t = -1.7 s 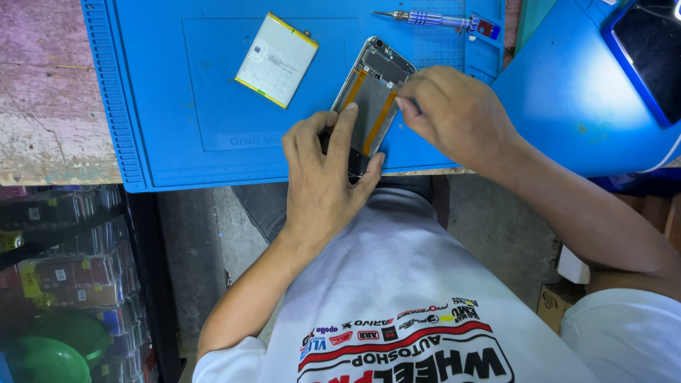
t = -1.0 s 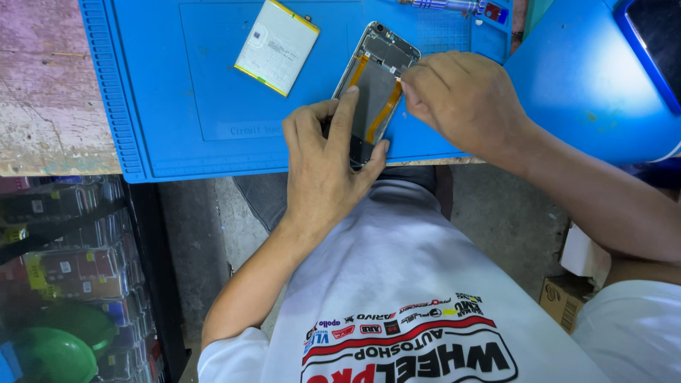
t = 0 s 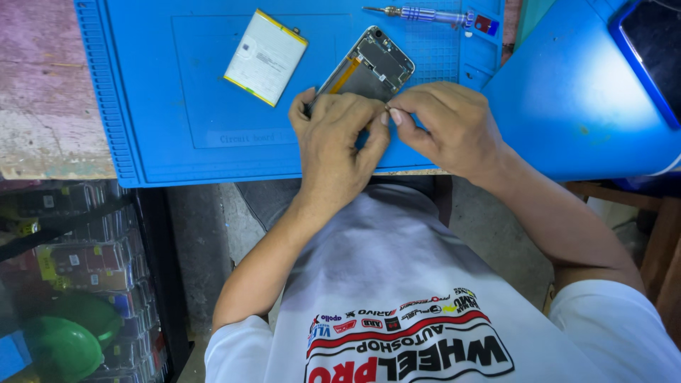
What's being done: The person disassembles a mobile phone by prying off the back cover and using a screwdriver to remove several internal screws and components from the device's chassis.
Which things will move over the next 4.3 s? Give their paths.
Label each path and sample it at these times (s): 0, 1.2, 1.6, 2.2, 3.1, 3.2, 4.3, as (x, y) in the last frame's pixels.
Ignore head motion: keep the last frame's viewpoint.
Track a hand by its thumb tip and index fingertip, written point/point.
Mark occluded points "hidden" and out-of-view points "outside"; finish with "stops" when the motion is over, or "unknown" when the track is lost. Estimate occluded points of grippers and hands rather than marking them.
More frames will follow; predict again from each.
opened smartphone chassis with orange flex cables: (360, 83) (362, 84) (360, 87) (357, 98) (362, 113) (362, 112) (368, 110)
blue-purple precision screwdriver: (421, 15) (421, 15) (421, 15) outside (435, 32) (435, 33) (427, 35)
left hand: (386, 121)/(385, 118) (338, 120)/(335, 90) (370, 143)/(347, 88) (372, 133)/(355, 128) (371, 146)/(349, 147) (372, 146)/(349, 146) (375, 143)/(356, 142)

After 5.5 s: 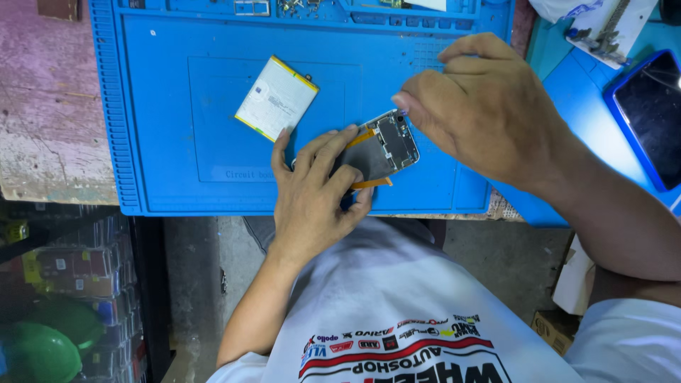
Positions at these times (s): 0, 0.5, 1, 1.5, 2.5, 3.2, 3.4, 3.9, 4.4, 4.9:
opened smartphone chassis with orange flex cables: (363, 156) (360, 152) (358, 152) (360, 158) (348, 160) (348, 160) (348, 160) (351, 147) (352, 146) (343, 151)
blue-purple precision screwdriver: (405, 110) (415, 100) (422, 101) (448, 110) (479, 128) (488, 141) (488, 141) (443, 125) (429, 125) (411, 121)
left hand: (367, 189)/(351, 185) (365, 188)/(349, 182) (364, 187)/(349, 184) (383, 185)/(364, 141) (376, 100)/(367, 97) outside (359, 107)/(372, 71) (384, 177)/(390, 140) (385, 175)/(390, 137) (379, 171)/(379, 141)
right hand: (397, 108)/(403, 84) (421, 104)/(413, 64) (424, 101)/(413, 61) (457, 114)/(465, 98) (485, 125)/(501, 125) (481, 147)/(509, 134) (482, 147)/(499, 133) (430, 134)/(447, 125) (431, 138)/(447, 130) (411, 118)/(406, 75)

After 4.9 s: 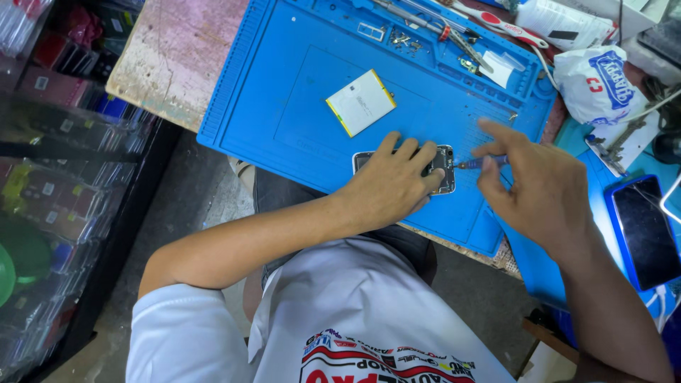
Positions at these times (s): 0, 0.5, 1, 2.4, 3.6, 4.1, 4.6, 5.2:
opened smartphone chassis with orange flex cables: (403, 172) (412, 171) (412, 173) (410, 167) (417, 168) (415, 169) (419, 167) (412, 172)
blue-purple precision screwdriver: (477, 163) (500, 168) (493, 174) (516, 188) (483, 164) (500, 160) (500, 161) (512, 183)
left hand: (426, 199)/(436, 175) (431, 199)/(449, 173) (433, 205)/(446, 174) (398, 70)/(420, 68) (427, 202)/(449, 178) (426, 203)/(448, 179) (426, 202)/(447, 173) (451, 156)/(451, 157)
right hand: (480, 159)/(488, 127) (497, 169)/(507, 133) (498, 178)/(511, 175) (506, 191)/(528, 191) (483, 156)/(494, 143) (498, 157)/(504, 132) (491, 170)/(505, 156) (506, 186)/(525, 183)

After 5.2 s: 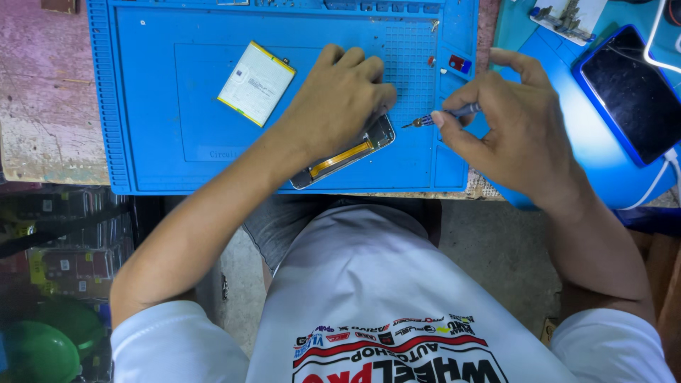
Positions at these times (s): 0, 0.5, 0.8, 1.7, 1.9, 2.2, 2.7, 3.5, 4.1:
opened smartphone chassis with orange flex cables: (336, 145) (340, 143) (343, 143) (338, 132) (338, 132) (339, 131) (338, 134) (327, 135) (333, 134)
blue-purple precision screwdriver: (443, 115) (432, 132) (430, 133) (418, 130) (413, 126) (416, 127) (418, 129) (430, 123) (432, 129)
right hand: (438, 120)/(456, 110) (428, 134)/(448, 132) (427, 137)/(445, 136) (414, 135)/(414, 109) (415, 127)/(410, 91) (420, 119)/(414, 101) (422, 123)/(416, 95) (438, 128)/(455, 115) (438, 134)/(450, 127)

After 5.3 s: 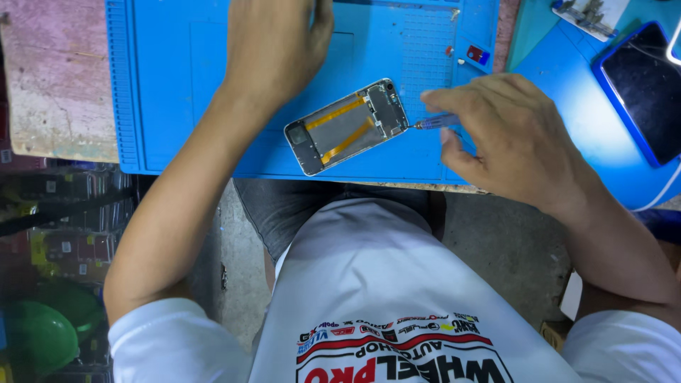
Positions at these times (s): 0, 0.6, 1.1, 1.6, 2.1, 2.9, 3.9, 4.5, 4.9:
opened smartphone chassis with orange flex cables: (346, 127) (345, 121) (319, 122) (355, 149) (321, 137) (367, 142) (358, 138) (352, 143) (352, 140)
blue-purple precision screwdriver: (438, 121) (440, 124) (460, 99) (501, 100) (468, 96) (450, 100) (437, 97) stops
left hand: (326, 24)/(329, 20) (375, 127)/(384, 105) (382, 126)/(383, 114) (425, 144)/(415, 144) (390, 125)/(378, 120) (370, 177)/(341, 114) (365, 175)/(344, 113) stops
right hand: (438, 128)/(438, 102) (438, 133)/(453, 122) (462, 103)/(479, 101) (488, 91)/(493, 88) (486, 102)/(496, 102) (438, 126)/(445, 100) (429, 155)/(410, 137) (422, 148)/(412, 139) (410, 159)/(407, 145)

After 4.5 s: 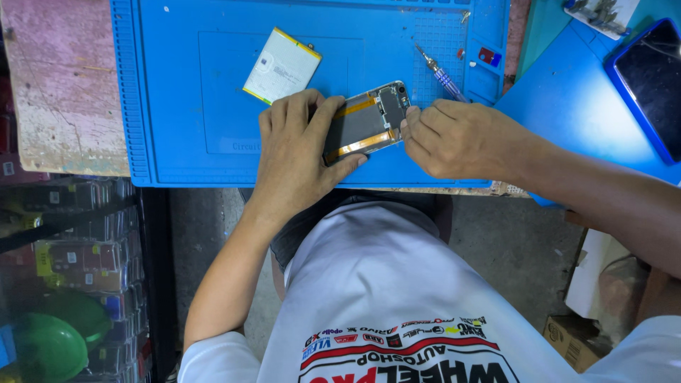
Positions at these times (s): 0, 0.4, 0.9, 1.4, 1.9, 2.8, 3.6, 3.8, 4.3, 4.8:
right hand: (424, 130)/(413, 121) (411, 142)/(409, 128) (419, 137)/(408, 126) (403, 125)/(401, 120) (404, 126)/(406, 117) (409, 132)/(411, 117) (409, 125)/(419, 109) (404, 114)/(413, 101) (412, 113)/(419, 95) (431, 94)/(438, 82)

